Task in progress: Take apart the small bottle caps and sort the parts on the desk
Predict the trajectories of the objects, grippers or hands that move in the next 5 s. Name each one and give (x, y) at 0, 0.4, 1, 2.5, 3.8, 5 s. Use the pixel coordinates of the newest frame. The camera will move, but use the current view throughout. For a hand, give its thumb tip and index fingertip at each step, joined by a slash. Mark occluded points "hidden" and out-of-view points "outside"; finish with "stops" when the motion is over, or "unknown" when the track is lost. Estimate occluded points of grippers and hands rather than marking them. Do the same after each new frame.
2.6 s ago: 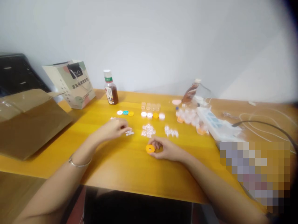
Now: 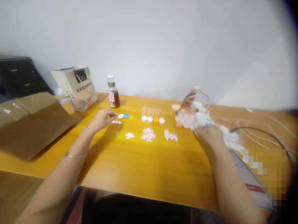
orange bottle cap: hidden (196, 138) (148, 155) (148, 153) (148, 147) (150, 146)
clear plastic cover: hidden hidden (152, 152) (153, 149) (147, 141) (147, 141)
left hand: (118, 118)/(118, 118) (110, 122)/(110, 123) (110, 122)/(111, 122) (152, 158)/(152, 157) (147, 147)/(153, 132) (148, 147)/(153, 135)

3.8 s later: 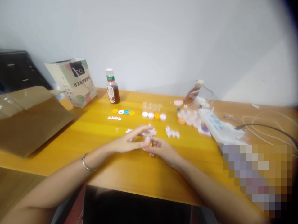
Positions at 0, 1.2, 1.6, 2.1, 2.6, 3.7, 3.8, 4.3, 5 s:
orange bottle cap: (149, 144) (149, 144) (147, 146) (149, 144) (149, 145) (147, 145) (147, 145) (148, 144) (143, 156)
clear plastic cover: (147, 138) (147, 139) (146, 140) (147, 138) (148, 138) (141, 105) stops
white plastic valve housing: hidden hidden hidden hidden hidden (148, 144) (148, 143) (150, 138) (141, 119)
left hand: (147, 144)/(154, 129) (148, 145)/(154, 131) (149, 151)/(156, 131) (149, 144)/(150, 136) (148, 148)/(157, 134) (142, 104)/(141, 101) (142, 105)/(141, 100) (149, 140)/(156, 138) (144, 121)/(145, 117)
right hand: (144, 149)/(143, 142) (145, 150)/(145, 141) (145, 151)/(146, 142) (144, 150)/(148, 142) (145, 150)/(148, 141) (146, 152)/(147, 143) (146, 151)/(147, 143) (148, 145)/(147, 142) (143, 164)/(140, 153)

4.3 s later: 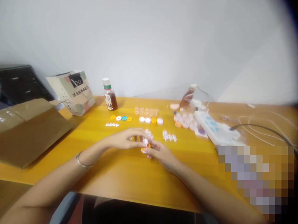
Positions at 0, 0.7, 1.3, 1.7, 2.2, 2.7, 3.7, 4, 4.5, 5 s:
orange bottle cap: (144, 149) (140, 162) (144, 160) stops
white plastic valve housing: (145, 143) (135, 125) (144, 138) (141, 140) (142, 145) (143, 149) (142, 146) (139, 136) stops
left hand: (144, 145)/(151, 143) (138, 127)/(139, 122) (146, 145)/(144, 138) (141, 146)/(143, 140) (139, 149)/(145, 141) (141, 152)/(145, 148) (139, 149)/(145, 143) (139, 139)/(140, 135) (138, 136)/(143, 131) (140, 139)/(141, 136)
right hand: (143, 150)/(143, 147) (139, 170)/(136, 159) (147, 143)/(143, 146) (142, 141)/(139, 150) (146, 145)/(144, 144) (143, 147)/(142, 150) (144, 140)/(146, 144) (154, 131)/(153, 133) (148, 133)/(147, 134) (147, 133)/(146, 133)

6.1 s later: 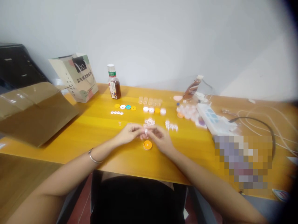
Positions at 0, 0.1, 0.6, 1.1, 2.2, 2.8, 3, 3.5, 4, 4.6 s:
white plastic valve housing: (146, 131) (146, 132) (147, 134) (148, 131) (146, 126) (147, 128) (146, 125) hidden hidden hidden
small white nozzle: hidden hidden hidden hidden hidden (149, 127) (160, 120) (174, 124) (177, 128) (177, 128)
left hand: (146, 131)/(145, 136) (146, 132)/(145, 137) (148, 133)/(146, 138) (148, 137)/(151, 126) (145, 130)/(147, 124) (146, 133)/(149, 127) (145, 131)/(148, 124) (147, 143)/(151, 137) (148, 151)/(149, 143) (147, 153)/(146, 143)
right hand: (147, 133)/(145, 130) (146, 133)/(146, 132) (149, 131)/(150, 135) (148, 131)/(151, 131) (151, 122)/(150, 122) (148, 129)/(145, 124) (162, 119)/(161, 118) (174, 124)/(173, 124) (170, 119)/(172, 121) (150, 154)/(150, 143)

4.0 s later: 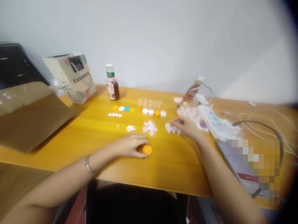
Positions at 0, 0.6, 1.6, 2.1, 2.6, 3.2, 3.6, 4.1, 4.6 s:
orange bottle cap: (147, 150) (147, 149) (171, 115) stops
left hand: (147, 157)/(149, 148) (147, 158)/(146, 148) (145, 155)/(146, 149) (145, 156)/(147, 149) (145, 155)/(145, 150) (147, 150)/(148, 150) (146, 149)/(145, 150) stops
right hand: (171, 122)/(173, 124) (150, 160)/(150, 148) (172, 117)/(173, 116) (169, 116)/(171, 118) (151, 158)/(153, 149) (149, 155)/(150, 149) stops

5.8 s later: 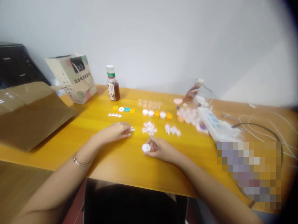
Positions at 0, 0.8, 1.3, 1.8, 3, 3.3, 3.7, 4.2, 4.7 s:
tiny white plug: hidden hidden hidden hidden (129, 128) (128, 131) (126, 134) stops
left hand: (131, 134)/(129, 135) (148, 150)/(148, 150) (147, 149)/(145, 148) (149, 149)/(148, 147) (129, 129)/(126, 131) (136, 137)/(135, 136) (148, 147)/(147, 146) (146, 145)/(143, 146) (145, 146)/(143, 147)

